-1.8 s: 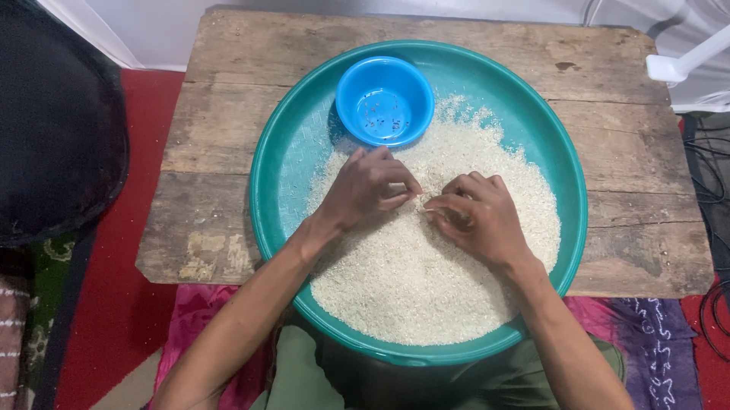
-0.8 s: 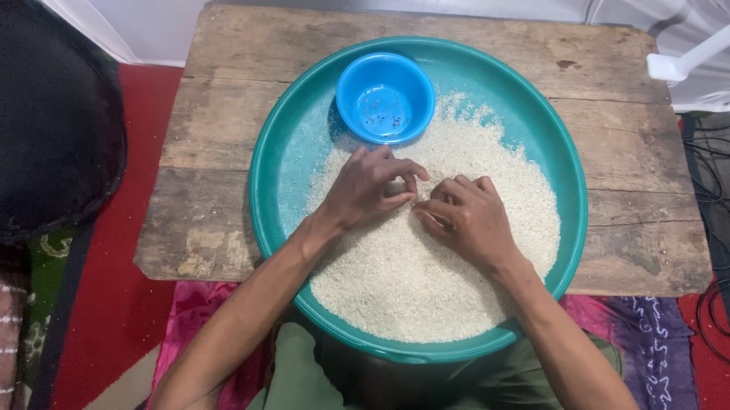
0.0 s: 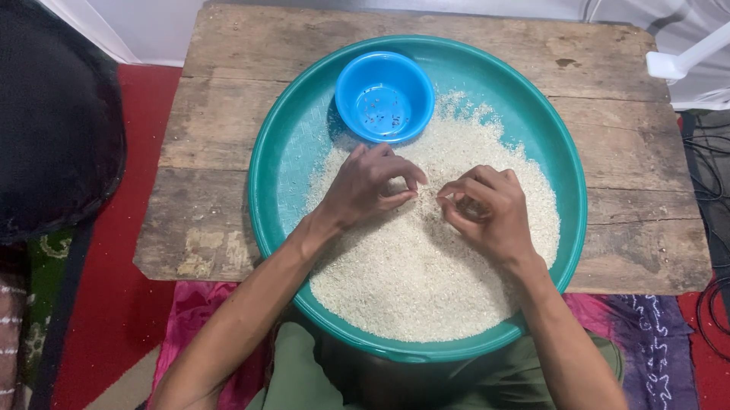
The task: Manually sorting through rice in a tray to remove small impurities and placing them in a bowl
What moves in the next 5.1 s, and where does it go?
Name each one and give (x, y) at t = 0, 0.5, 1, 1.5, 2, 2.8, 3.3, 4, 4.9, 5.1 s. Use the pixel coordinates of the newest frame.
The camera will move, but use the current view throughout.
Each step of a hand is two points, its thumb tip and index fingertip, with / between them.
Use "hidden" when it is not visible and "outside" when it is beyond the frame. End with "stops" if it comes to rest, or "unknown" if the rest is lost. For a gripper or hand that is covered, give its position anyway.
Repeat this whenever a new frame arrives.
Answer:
left hand: (416, 199)/(423, 184) (422, 211)/(426, 206) (421, 210)/(420, 206) (417, 199)/(421, 192) (418, 199)/(420, 191) (382, 105)/(377, 102) (417, 129)/(418, 122) (433, 200)/(437, 194) (436, 196)/(434, 191) (427, 189)/(428, 183)
right hand: (439, 206)/(442, 198) (447, 203)/(448, 194) (449, 204)/(449, 196) (452, 201)/(454, 198) (455, 195)/(457, 190) (423, 104)/(424, 93) (508, 125)/(488, 117) (474, 184)/(462, 175) (469, 187)/(462, 178) (460, 203)/(450, 186)

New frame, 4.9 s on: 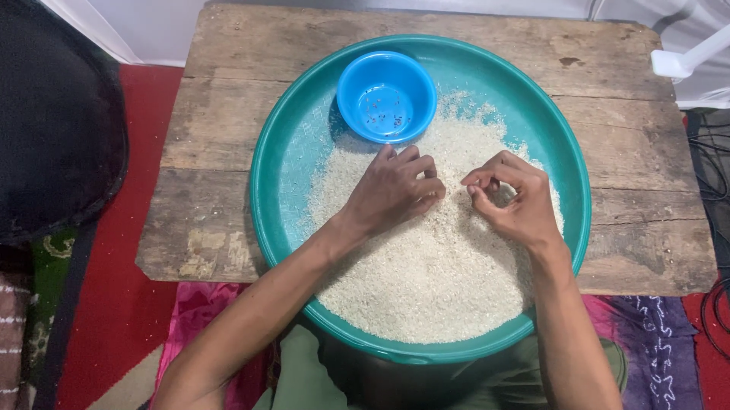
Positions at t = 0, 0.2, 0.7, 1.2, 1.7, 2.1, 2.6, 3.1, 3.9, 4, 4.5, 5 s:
left hand: (438, 198)/(435, 193) (428, 191)/(430, 185) (427, 190)/(430, 186) (431, 189)/(436, 186) (436, 190)/(443, 180) (438, 191)/(446, 160) (404, 109)/(407, 79) (403, 189)/(406, 185) (400, 199)/(406, 193) (399, 199)/(407, 195) (408, 207)/(407, 194) (412, 197)/(411, 192)
right hand: (471, 190)/(464, 180) (462, 205)/(452, 189) (454, 206)/(447, 191) (465, 184)/(464, 178) (497, 177)/(488, 178) (489, 177)/(484, 178) (431, 108)/(442, 105) (438, 202)/(434, 197) (423, 216)/(422, 204) (423, 215)/(423, 204) (440, 206)/(443, 195) (451, 200)/(452, 191)

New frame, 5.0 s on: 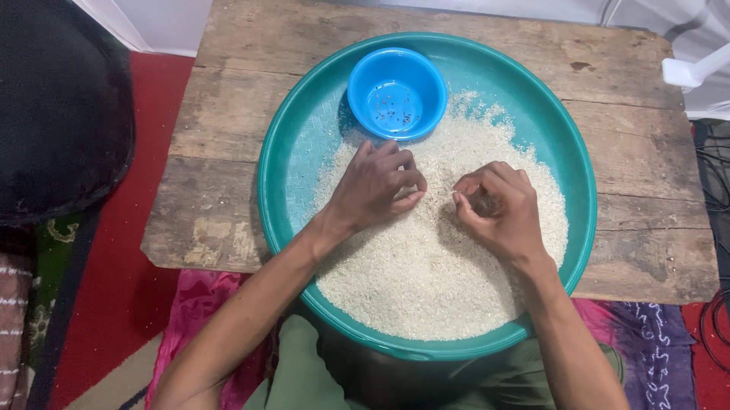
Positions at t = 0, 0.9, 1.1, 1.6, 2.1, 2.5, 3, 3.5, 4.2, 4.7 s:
left hand: (419, 196)/(419, 191) (422, 195)/(423, 187) (422, 193)/(423, 184) (417, 199)/(419, 192) (419, 197)/(419, 191) (421, 196)/(421, 189) (421, 198)/(420, 191) (424, 195)/(422, 190) (411, 118)/(406, 112) (401, 181)/(405, 172)
right hand: (458, 200)/(460, 191) (468, 194)/(467, 188) (468, 190)/(469, 184) (466, 189)/(472, 183) (467, 186)/(473, 183) (470, 185)/(471, 178) (472, 184)/(471, 173) (474, 183)/(472, 179) (434, 109)/(439, 102) (469, 157)/(466, 153)

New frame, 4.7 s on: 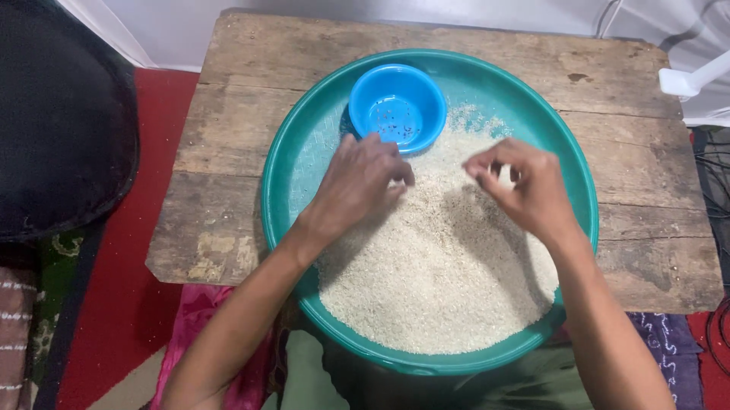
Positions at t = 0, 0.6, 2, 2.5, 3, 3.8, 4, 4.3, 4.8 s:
left hand: (403, 194)/(407, 185) (422, 196)/(433, 186) (418, 234)/(417, 229) (412, 217)/(403, 220) (418, 209)/(409, 210) (410, 186)/(420, 179) (416, 203)/(420, 197) (423, 213)/(426, 206) (425, 214)/(426, 209)
right hand: (470, 170)/(467, 166) (478, 200)/(467, 193) (451, 223)/(440, 230) (464, 213)/(453, 229) (482, 207)/(462, 217) (477, 194)/(475, 194) (468, 204)/(468, 196) (469, 203)/(469, 195) (466, 215)/(462, 198)

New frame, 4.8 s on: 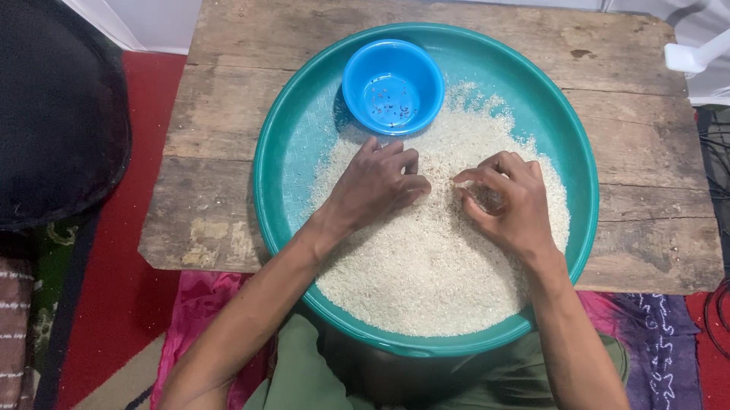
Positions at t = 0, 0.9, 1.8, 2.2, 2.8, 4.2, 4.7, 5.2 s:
left hand: (421, 198)/(422, 193) (421, 195)/(426, 185) (422, 189)/(423, 184) (416, 152)/(417, 151) (405, 154)/(410, 145) (392, 184)/(398, 178) (399, 188)/(407, 181) (407, 196)/(409, 190)
right hand: (463, 199)/(459, 181) (454, 196)/(446, 185) (473, 183)/(471, 175) (468, 148)/(464, 142) (433, 133)/(431, 129) (412, 207)/(412, 195) (436, 191)/(432, 182) (455, 173)/(455, 163)

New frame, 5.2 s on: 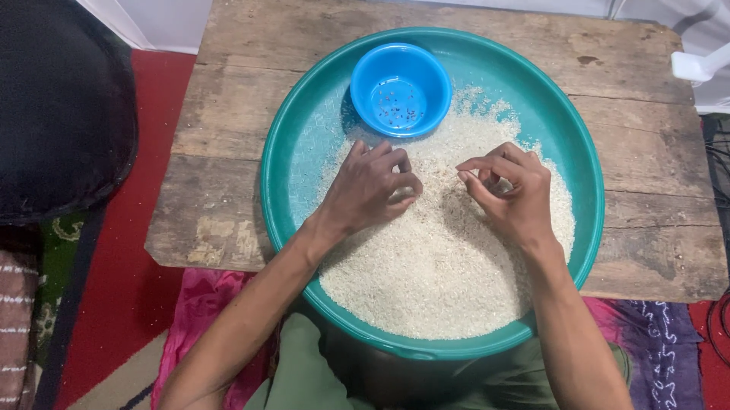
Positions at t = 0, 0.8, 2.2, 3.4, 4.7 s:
left hand: (413, 199)/(415, 193) (421, 195)/(420, 187) (416, 129)/(415, 121) (431, 186)/(435, 175) (436, 183)/(435, 173)
right hand: (461, 177)/(462, 167) (473, 166)/(472, 159) (447, 99)/(450, 99) (452, 205)/(455, 194) (468, 197)/(468, 188)

